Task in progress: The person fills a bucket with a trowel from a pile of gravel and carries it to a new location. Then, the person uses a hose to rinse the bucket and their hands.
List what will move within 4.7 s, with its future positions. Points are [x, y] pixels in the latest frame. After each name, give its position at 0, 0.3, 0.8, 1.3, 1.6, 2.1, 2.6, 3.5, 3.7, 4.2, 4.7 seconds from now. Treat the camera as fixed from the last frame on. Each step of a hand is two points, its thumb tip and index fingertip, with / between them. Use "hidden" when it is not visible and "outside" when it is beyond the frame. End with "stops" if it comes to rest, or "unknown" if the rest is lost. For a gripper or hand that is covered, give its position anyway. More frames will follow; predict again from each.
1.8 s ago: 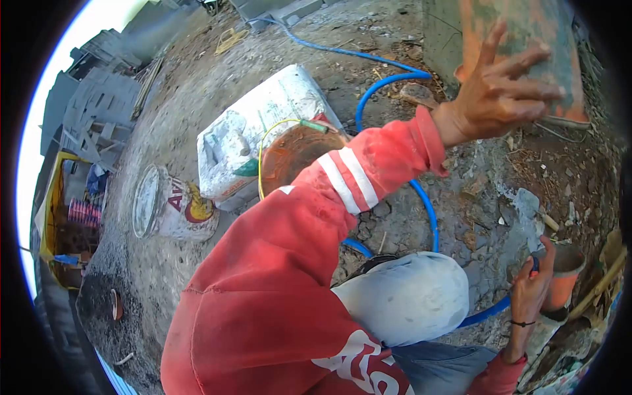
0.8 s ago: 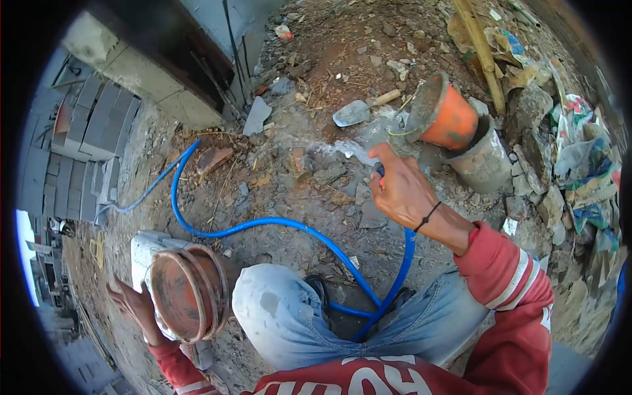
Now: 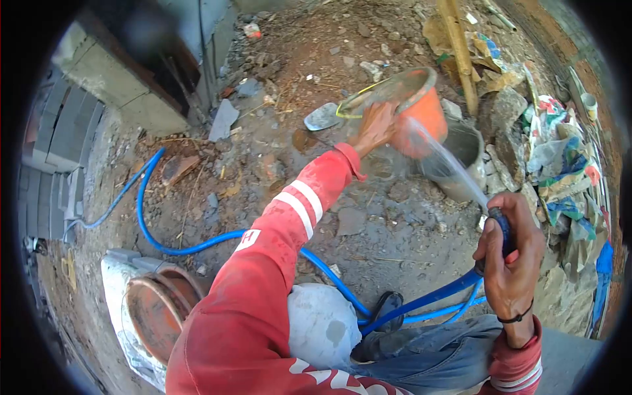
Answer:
orange bucket with yellow handle: [410, 111] [300, 149] [277, 155] [284, 144] [284, 145] [288, 147] [289, 150] [295, 162] [295, 163] [294, 165] [289, 151]
blue hose with spray nozzle: [499, 233] [407, 230] [321, 255] [331, 260] [342, 255] [334, 259] [324, 260] [339, 247] [335, 254] [345, 243] [377, 230]
left hand: [395, 117]/[394, 106] [271, 145]/[281, 138] [245, 167]/[231, 141] [258, 150]/[236, 134] [262, 152]/[247, 142] [250, 149]/[256, 147] [223, 145]/[252, 140] [262, 174]/[239, 142] [259, 173]/[236, 139] [260, 175]/[249, 141] [262, 162]/[260, 150]
right hand: [492, 221]/[492, 204] [395, 223]/[390, 205] [313, 250]/[305, 231] [321, 255]/[313, 239] [330, 251]/[324, 231] [325, 256]/[318, 238] [318, 257]/[310, 240] [326, 241]/[322, 222] [324, 247]/[319, 228] [331, 237]/[327, 220] [361, 221]/[359, 205]

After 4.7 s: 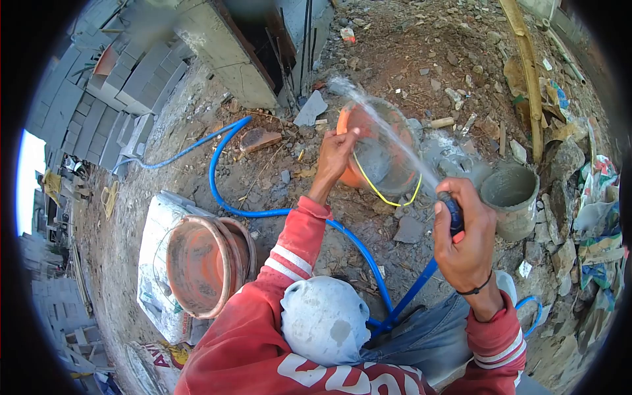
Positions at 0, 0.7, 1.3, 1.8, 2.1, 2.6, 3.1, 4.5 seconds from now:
orange bucket with yellow handle: [378, 146] [370, 147] [354, 114] [343, 113] [341, 112] [314, 89] [305, 83] [323, 79]
blue hose with spray nozzle: [451, 213] [437, 213] [413, 221] [425, 215] [397, 231] [394, 231] [394, 229] [423, 220]
left hand: [351, 150]/[352, 140] [336, 151]/[329, 146] [313, 119]/[307, 106] [301, 116]/[294, 105] [304, 106]/[297, 110] [289, 95]/[283, 108] [282, 93]/[277, 103] [284, 82]/[277, 94]
right hand: [440, 203]/[443, 189] [427, 205]/[428, 188] [404, 213]/[404, 197] [412, 206]/[411, 187] [388, 225]/[387, 207] [384, 226]/[383, 209] [382, 221]/[381, 203] [409, 218]/[410, 197]

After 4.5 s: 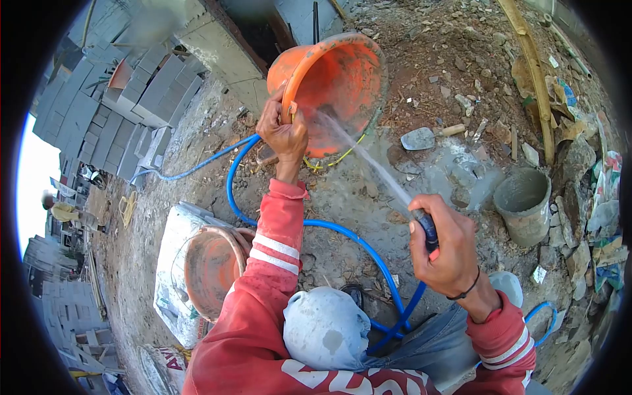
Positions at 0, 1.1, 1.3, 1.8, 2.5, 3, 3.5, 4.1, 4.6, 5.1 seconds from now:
orange bucket with yellow handle: [331, 95] [322, 92] [322, 94] [321, 103] [337, 129] [343, 147] [343, 155] [340, 133] [334, 132] [332, 117]
blue hose with spray nozzle: [427, 228] [421, 227] [427, 225] [431, 220] [442, 209] [449, 208] [441, 220] [454, 205] [457, 207] [434, 218]
left hand: [294, 99]/[287, 111] [288, 106]/[283, 101] [288, 109]/[284, 107] [287, 120]/[282, 125] [301, 138]/[292, 145] [301, 149]/[294, 150] [324, 156]/[314, 160] [315, 149]/[322, 133] [306, 153]/[309, 149] [308, 132]/[307, 131]
right hand: [413, 227]/[413, 206] [411, 222]/[413, 204] [417, 218]/[419, 200] [422, 211]/[425, 195] [433, 198]/[437, 184] [439, 196]/[441, 179] [431, 207]/[432, 190] [447, 201]/[450, 182] [449, 203]/[452, 181] [427, 213]/[429, 197]

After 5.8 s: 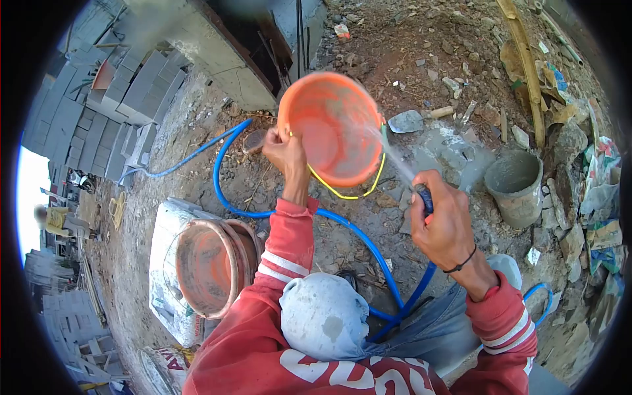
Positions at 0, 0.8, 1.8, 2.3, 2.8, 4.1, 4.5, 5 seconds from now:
orange bucket with yellow handle: [331, 128] [318, 164] [325, 168] [327, 172] [326, 167] [333, 170] [359, 165] [355, 92]
blue hose with spray nozzle: [425, 201] [403, 213] [397, 212] [413, 202] [391, 226] [390, 221] [399, 220] [438, 201]
left hand: [293, 130]/[290, 131] [278, 184]/[276, 174] [274, 177]/[272, 171] [282, 182]/[274, 165] [282, 179]/[274, 166] [294, 181]/[291, 173] [334, 150]/[332, 145] [349, 138]/[352, 140]
right hand: [420, 197]/[420, 179] [395, 209]/[391, 189] [393, 206]/[389, 192] [407, 200]/[402, 181] [388, 224]/[385, 207] [388, 221]/[386, 208] [389, 215]/[384, 193] [429, 190]/[431, 173]

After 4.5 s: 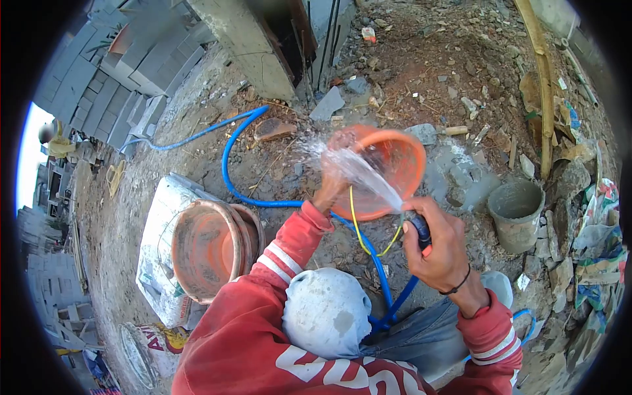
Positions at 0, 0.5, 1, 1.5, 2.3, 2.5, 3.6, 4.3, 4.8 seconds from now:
orange bucket with yellow handle: [375, 170] [386, 98] [349, 85] [150, 122] [201, 245] stops
gray cement-coated bucket: [516, 213] [516, 213] [516, 213] [516, 213] [516, 213] [516, 213] [418, 160] [403, 153] [417, 175]
blue hose with spray nozzle: [419, 229] [457, 216] [464, 216] [459, 201] [464, 195] [499, 190] [505, 233] [450, 216] [459, 211]
left hand: [353, 151]/[352, 145] [374, 142]/[378, 144] [336, 124]/[340, 122] [63, 147]/[53, 147] [194, 173]/[182, 148] [419, 135]/[418, 119] [412, 119]/[391, 136] [380, 118]/[374, 123] [407, 131]/[392, 136]
right hand: [410, 223]/[409, 202] [451, 205]/[455, 190] [453, 208]/[454, 182] [449, 196]/[448, 168] [460, 199]/[469, 174] [492, 197]/[504, 183] [499, 225]/[505, 214] [443, 210]/[442, 197] [452, 203]/[447, 192]

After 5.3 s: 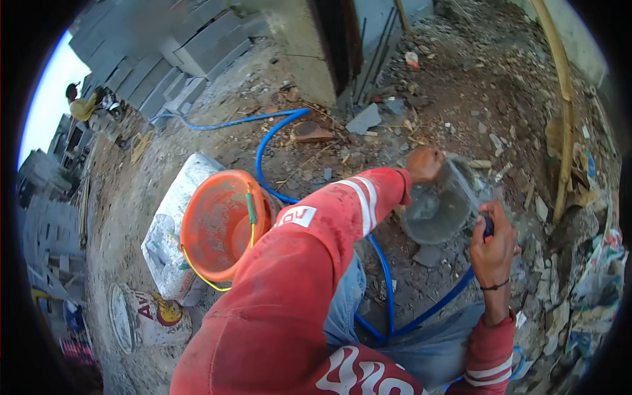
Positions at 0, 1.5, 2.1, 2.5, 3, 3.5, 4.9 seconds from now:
gray cement-coated bucket: [439, 200] [424, 192] [427, 197] [430, 200] [432, 202] [428, 205] [411, 78]
blue hose with spray nozzle: [487, 226] [474, 234] [486, 228] [487, 228] [476, 230] [495, 228] [474, 233]
left hand: [442, 152]/[437, 155] [425, 153]/[418, 147] [434, 163]/[432, 140] [442, 162]/[438, 147] [438, 131]/[442, 147] [434, 166]/[428, 158] [398, 81]/[401, 74]
right hand: [482, 217]/[483, 206] [470, 231]/[473, 220] [483, 220]/[485, 210] [485, 220]/[487, 210] [473, 223]/[475, 211] [490, 221]/[493, 214] [465, 228]/[470, 214]

